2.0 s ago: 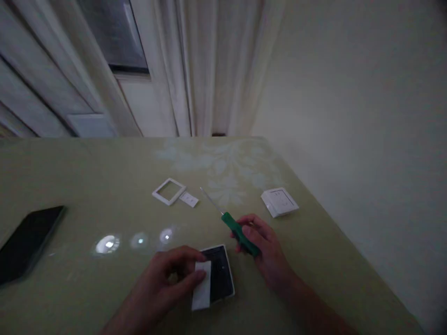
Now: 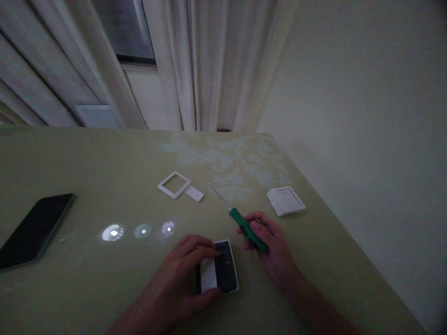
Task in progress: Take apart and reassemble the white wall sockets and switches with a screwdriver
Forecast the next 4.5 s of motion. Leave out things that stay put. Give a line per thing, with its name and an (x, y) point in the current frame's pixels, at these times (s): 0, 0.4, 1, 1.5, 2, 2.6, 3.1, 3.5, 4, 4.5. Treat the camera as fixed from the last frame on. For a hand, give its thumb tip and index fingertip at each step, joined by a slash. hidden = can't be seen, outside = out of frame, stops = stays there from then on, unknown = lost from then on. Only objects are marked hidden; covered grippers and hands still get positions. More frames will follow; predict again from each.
green-handled screwdriver: (238, 218) (238, 217) (237, 218) (238, 218) (238, 217) (238, 218) (237, 218) (244, 227) (219, 320) (217, 318)
left hand: (212, 285)/(222, 257) (212, 283)/(220, 254) (213, 285)/(222, 257) (211, 266)/(220, 248) (210, 288)/(220, 260) (210, 289)/(219, 260) (214, 293)/(219, 255) (208, 257)/(218, 243) (206, 251)/(216, 244) (206, 251)/(216, 245)
right hand: (251, 221)/(246, 222) (251, 221)/(246, 222) (251, 221)/(246, 221) (252, 221)/(247, 222) (251, 220)/(247, 221) (252, 220)/(247, 222) (250, 222)/(245, 220) (246, 243)/(233, 221) (211, 307)/(208, 289) (212, 298)/(208, 288)

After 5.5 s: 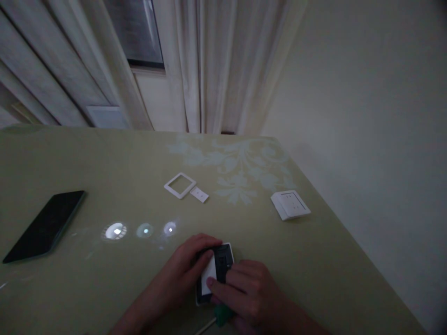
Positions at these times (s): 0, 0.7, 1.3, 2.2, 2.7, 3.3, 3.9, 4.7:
green-handled screwdriver: (221, 317) (221, 320) (220, 319) (240, 245) (242, 230) (248, 221) (236, 250) (235, 248)
white rocker plate: (200, 195) (200, 195) (200, 195) (200, 195) (200, 195) (204, 206) (217, 277) (227, 273)
left hand: (210, 252)/(221, 246) (210, 253)/(219, 245) (210, 252)/(221, 247) (214, 269)/(220, 242) (205, 220)/(210, 225) (204, 206)/(204, 209) (201, 268)/(209, 268) (214, 263)/(224, 249)
right hand: (214, 300)/(209, 286) (214, 302)/(208, 286) (214, 302)/(207, 286) (229, 249)/(233, 261) (231, 235)/(235, 245) (236, 225)/(240, 235) (220, 296)/(217, 260) (224, 265)/(225, 255)

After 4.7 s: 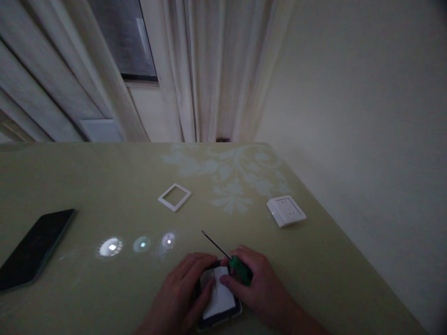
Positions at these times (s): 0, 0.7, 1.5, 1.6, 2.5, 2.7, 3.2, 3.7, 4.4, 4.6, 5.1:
green-handled screwdriver: (232, 261) (230, 261) (229, 253) (228, 253) (229, 249) (229, 250) (234, 241) (230, 253) (234, 234) (241, 230) (243, 229)
white rocker plate: (210, 298) (212, 307) (213, 304) (212, 305) (210, 273) (209, 273) (211, 294) (207, 290) (205, 297) stops
white square trim frame: (175, 196) (175, 196) (175, 196) (175, 196) (175, 196) (175, 196) (175, 196) (175, 196) (175, 196) (175, 196) (190, 221)
left hand: (211, 279)/(220, 264) (229, 305)/(224, 296) (228, 300)/(220, 298) (227, 298)/(222, 299) (225, 314)/(233, 304) (228, 311)/(232, 303) (229, 311)/(223, 271) (216, 297)/(218, 260) (210, 238)/(206, 248) (186, 203)/(174, 188) (191, 232)/(187, 206)
right hand: (222, 281)/(222, 269) (220, 272)/(223, 268) (219, 269)/(222, 263) (219, 269)/(222, 264) (218, 268)/(223, 263) (219, 268)/(223, 263) (226, 253)/(223, 250) (226, 298)/(224, 255) (229, 242)/(226, 238) (233, 238)/(232, 234) (235, 236)/(235, 233)

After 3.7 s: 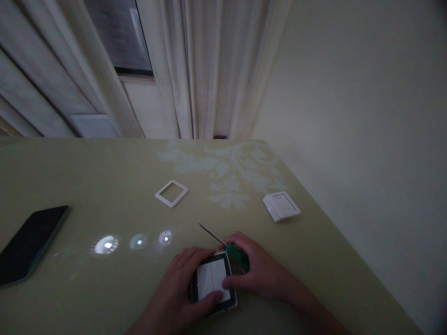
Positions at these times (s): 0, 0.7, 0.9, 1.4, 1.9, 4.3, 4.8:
green-handled screwdriver: (227, 247) (231, 228) (238, 225) (240, 224) (240, 224) (257, 211) (255, 209)
white switch box with dark interior: (213, 284) (211, 289) (211, 289) (211, 289) (208, 284) (264, 206) (261, 201)
white rocker plate: (205, 282) (203, 289) (203, 289) (203, 289) (201, 283) (261, 200) (257, 197)
white rocker plate: (220, 280) (219, 286) (219, 286) (219, 286) (215, 281) (270, 202) (266, 198)
white square trim frame: (172, 194) (172, 194) (172, 194) (187, 216) (208, 283) (265, 202) (261, 198)
left hand: (213, 289)/(215, 254) (207, 232)/(203, 242) (183, 199)/(171, 184) (188, 227)/(185, 201) (195, 301)/(215, 255) unknown
right hand: (223, 289)/(221, 249) (226, 237)/(223, 233) (230, 232)/(229, 229) (232, 230)/(232, 228) (232, 230)/(231, 227) (251, 216)/(249, 210) (246, 211)/(248, 202)

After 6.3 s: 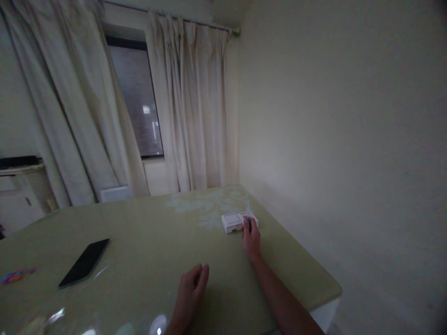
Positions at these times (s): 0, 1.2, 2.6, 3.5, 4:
green-handled screwdriver: (249, 219) (254, 218) (256, 220) (246, 247) (246, 247)
white switch box with dark interior: (231, 222) (231, 222) (224, 231) (206, 284) (205, 284)
white rocker plate: (228, 220) (228, 220) (220, 228) (201, 284) (200, 281)
white rocker plate: (235, 219) (235, 219) (227, 228) (211, 278) (210, 276)
white square trim frame: (231, 220) (231, 220) (224, 229) (201, 274) hidden
white wall socket box: (248, 220) (246, 218) (241, 227) (223, 265) (218, 266)
left hand: (209, 264)/(199, 282) (214, 267)/(202, 287) (224, 227)/(221, 221) (192, 279)/(204, 261) unknown
right hand: (242, 218)/(243, 217) (246, 218)/(247, 217) (248, 222)/(249, 222) (238, 251)/(242, 260) (239, 252)/(242, 260)

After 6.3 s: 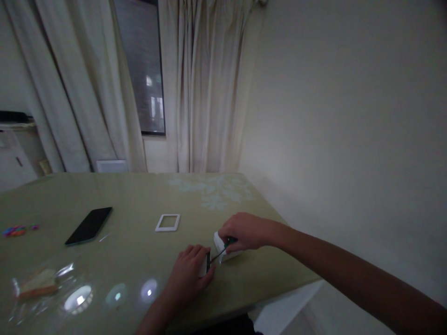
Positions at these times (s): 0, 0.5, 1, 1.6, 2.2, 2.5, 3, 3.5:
green-handled screwdriver: (226, 248) (234, 262) (221, 260) (227, 254) (234, 271) (234, 277) (234, 281) (233, 273)
white switch box with dark interior: (203, 265) (202, 267) (202, 272) (202, 273) (200, 270) (199, 270) (203, 270) (202, 277)
white rocker plate: (203, 266) (201, 267) (201, 273) (201, 274) (199, 271) (198, 272) (202, 271) (204, 255)
left hand: (211, 266)/(212, 253) (211, 268)/(211, 253) (208, 277)/(215, 260) (209, 277)/(214, 260) (207, 273)/(214, 255) (206, 272)/(212, 254) (211, 271)/(214, 256) (210, 252)/(207, 250)
right hand: (228, 254)/(229, 247) (236, 269)/(238, 261) (227, 262)/(224, 254) (232, 258)/(232, 250) (236, 277)/(236, 269) (234, 285)/(234, 276) (231, 291)/(231, 283) (230, 281)/(233, 275)

